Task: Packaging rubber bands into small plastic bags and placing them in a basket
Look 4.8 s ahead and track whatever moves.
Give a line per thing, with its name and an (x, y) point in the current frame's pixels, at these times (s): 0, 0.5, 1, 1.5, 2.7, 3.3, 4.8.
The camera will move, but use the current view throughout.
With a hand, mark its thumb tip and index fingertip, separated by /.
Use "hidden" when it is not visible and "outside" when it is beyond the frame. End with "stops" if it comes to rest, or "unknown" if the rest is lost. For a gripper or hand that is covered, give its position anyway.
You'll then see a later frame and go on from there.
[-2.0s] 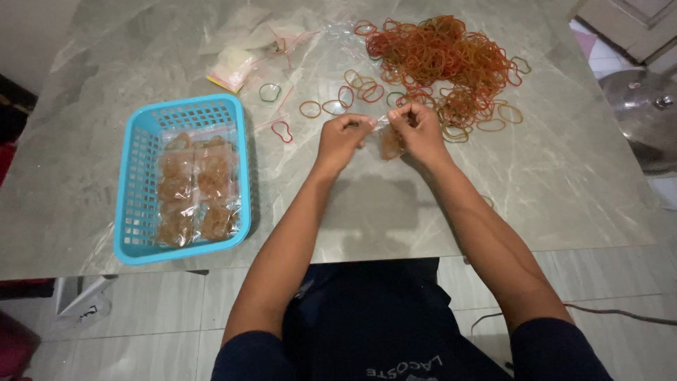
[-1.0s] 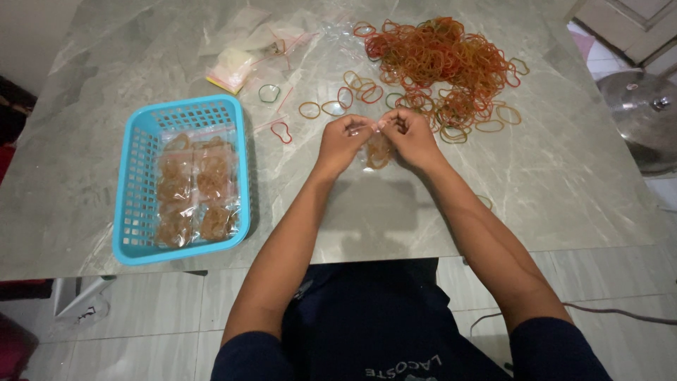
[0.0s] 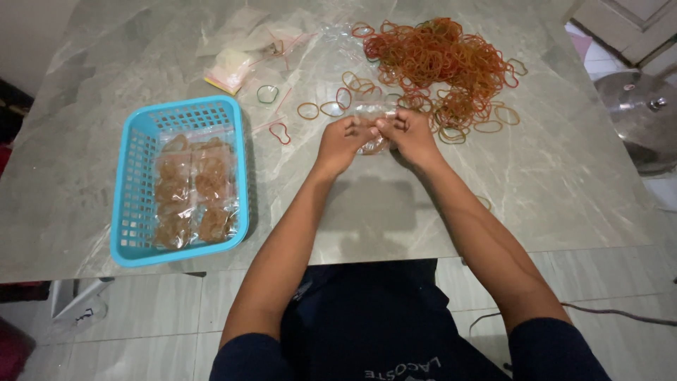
small plastic bag filled with rubber bands: (373, 129) (376, 125) (313, 131) (184, 191) (194, 237) (198, 231) (167, 231)
blue plastic basket: (180, 180) (180, 180) (180, 180) (180, 180) (184, 191) (193, 188) (178, 192)
left hand: (381, 130)/(372, 125) (376, 130)/(370, 119) (294, 134)/(290, 124) (149, 226)/(135, 213) (193, 280)/(163, 271) (187, 254)/(162, 246) (317, 93)/(306, 75)
right hand: (374, 123)/(376, 116) (379, 117)/(381, 117) (318, 125)/(322, 122) (181, 198)/(185, 188) (199, 247)/(183, 230) (190, 214)/(174, 200) (333, 106)/(330, 87)

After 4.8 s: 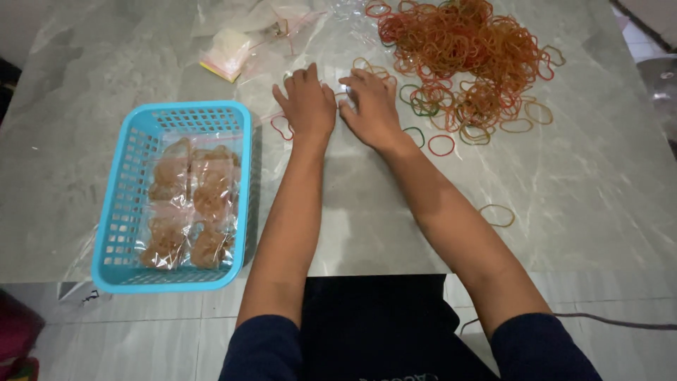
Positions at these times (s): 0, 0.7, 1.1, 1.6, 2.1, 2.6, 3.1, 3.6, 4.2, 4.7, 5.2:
small empty clear zip bag: hidden (343, 86) (337, 77) (346, 79) (353, 77) (359, 78) (364, 81) (350, 67) (344, 60) stops
small clear zip bag: (273, 80) (273, 80) (273, 80) (273, 80) (273, 80) (273, 80) (273, 80) (268, 77) (302, 73) (318, 82) (334, 87)
left hand: (324, 87)/(313, 66) (329, 70)/(331, 60) (331, 62)/(333, 64) (318, 68)/(327, 60) (332, 75)/(332, 66) (336, 78)/(340, 70) (348, 84)/(349, 70) (296, 86)/(265, 71) (293, 77)/(296, 58) (307, 73)/(318, 58) (330, 73)/(331, 69)
right hand: (342, 103)/(339, 81) (350, 94)/(347, 79) (359, 73)/(363, 59) (367, 74)/(363, 69) (375, 69)/(377, 66) (374, 69)/(375, 71) (375, 67)/(370, 69) (356, 80)/(385, 44) (352, 91)/(349, 90) (363, 94)/(366, 57) (351, 99)/(344, 72)

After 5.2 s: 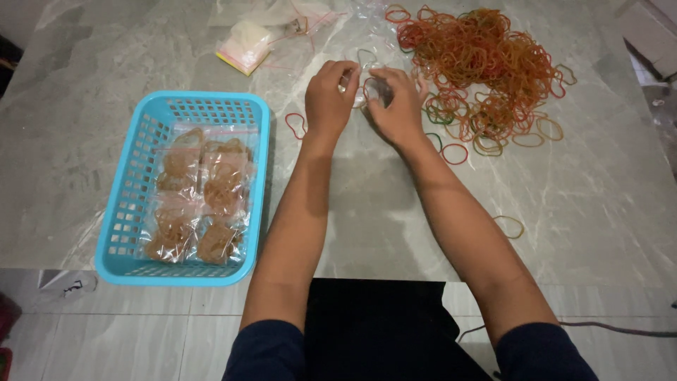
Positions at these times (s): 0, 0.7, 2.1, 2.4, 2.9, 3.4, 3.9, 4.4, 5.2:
small clear zip bag: (359, 88) (371, 91) (416, 136) (418, 136) (415, 137) (415, 132) (410, 134) (411, 121) (417, 133)
left hand: (355, 73)/(357, 69) (369, 69)/(362, 62) (424, 134)/(418, 123) (422, 134)/(415, 123) (417, 133)/(411, 126) (412, 127)/(414, 123) (407, 133)/(409, 132) (403, 133)/(402, 108) (409, 135)/(407, 134)
right hand: (372, 100)/(368, 74) (385, 83)/(385, 81) (416, 130)/(419, 125) (412, 132)/(413, 124) (413, 138)/(411, 134) (414, 132)/(413, 127) (411, 137)/(413, 128) (420, 134)/(419, 127) (423, 134)/(419, 132)

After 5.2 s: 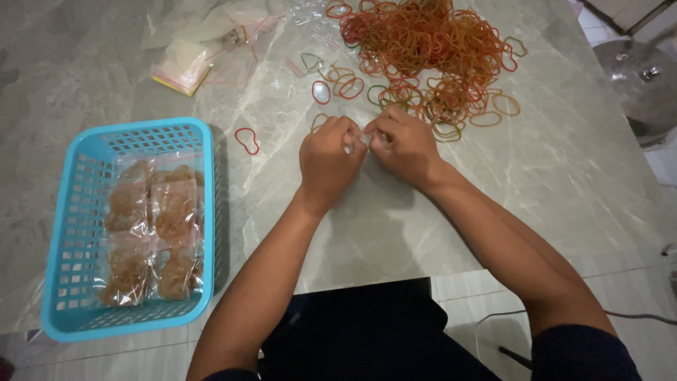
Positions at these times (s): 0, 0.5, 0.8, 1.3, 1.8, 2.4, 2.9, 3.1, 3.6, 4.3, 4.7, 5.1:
small clear zip bag: (361, 138) (363, 131) (366, 146) stops
small bunch of tan rubber bands: hidden hidden hidden hidden hidden (501, 98) (501, 101) (509, 96) (505, 101) (502, 103) (498, 101) (491, 111)
left hand: (358, 138)/(354, 138) (352, 144)/(352, 135) (383, 160)/(373, 125) (383, 172)/(376, 118) (385, 167)/(373, 122) (385, 168)/(375, 131) stops
right hand: (373, 135)/(369, 133) (377, 126)/(373, 116) (380, 133)/(378, 126) (378, 130)/(374, 118) (376, 133)/(373, 113) (494, 110)/(499, 106) (499, 110)/(495, 114) (505, 100)/(506, 107) (498, 117)/(497, 112) (495, 118)/(497, 115) (486, 111)/(498, 113) (484, 122)/(475, 126)

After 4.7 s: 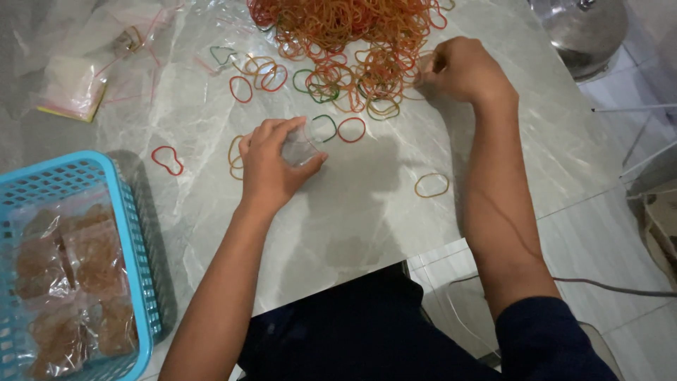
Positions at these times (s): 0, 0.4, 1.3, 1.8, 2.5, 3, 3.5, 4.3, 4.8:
small clear zip bag: (300, 144) (301, 146) (302, 145) (296, 148) (282, 154) (286, 156) (274, 153) (286, 148) (284, 139)
small bunch of tan rubber bands: (433, 66) (427, 79) (430, 73) (406, 85) (332, 121) (335, 134) (337, 142) (345, 147) (334, 122)
left hand: (324, 159)/(305, 122) (325, 160)/(306, 123) (325, 158)/(306, 123) (321, 158)/(301, 124) (285, 143)/(299, 126) (276, 155)/(306, 135) (264, 143)/(295, 124) (274, 160)/(300, 125) (280, 156)/(300, 118)
right hand: (423, 79)/(436, 79) (422, 92)/(413, 97) (426, 90)/(437, 98) (403, 94)/(425, 92) (312, 125)/(308, 125) (316, 115)/(318, 111) (323, 121)/(313, 132) (322, 140)/(320, 143) (323, 134)/(316, 128)

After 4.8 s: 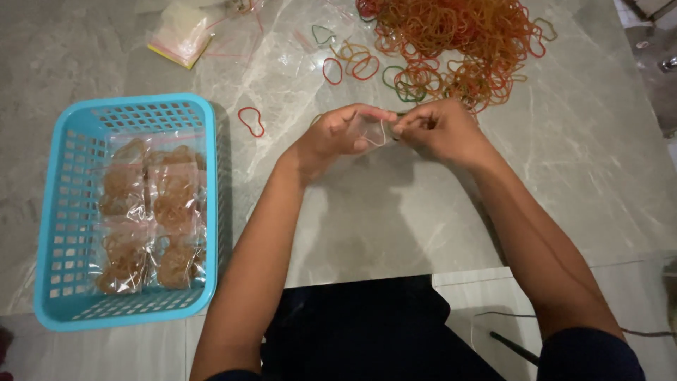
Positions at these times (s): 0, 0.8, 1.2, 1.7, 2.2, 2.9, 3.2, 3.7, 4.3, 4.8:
small clear zip bag: (367, 131) (355, 119) (355, 128) (352, 118) (353, 122) (359, 127) (361, 124) (368, 132) stops
small bunch of tan rubber bands: (415, 126) (398, 128) (408, 127) (415, 129) (429, 123) (410, 43) (412, 113) (401, 119) (390, 123) (379, 132)
left hand: (371, 147)/(391, 115) (377, 134)/(366, 94) (374, 142)/(362, 108) (365, 130)/(353, 98) (366, 133)/(359, 98) (378, 139)/(366, 102) (377, 144)/(366, 102) (385, 144)/(377, 111) (390, 137)/(385, 115) (390, 143)/(384, 114)
right hand: (401, 136)/(396, 128) (382, 129)/(385, 123) (392, 126)/(390, 118) (391, 127)/(395, 123) (410, 112)/(414, 113) (385, 24)/(399, 44) (383, 105)/(396, 110) (377, 122)/(384, 123) (379, 131)/(376, 130) (387, 111)/(351, 123)

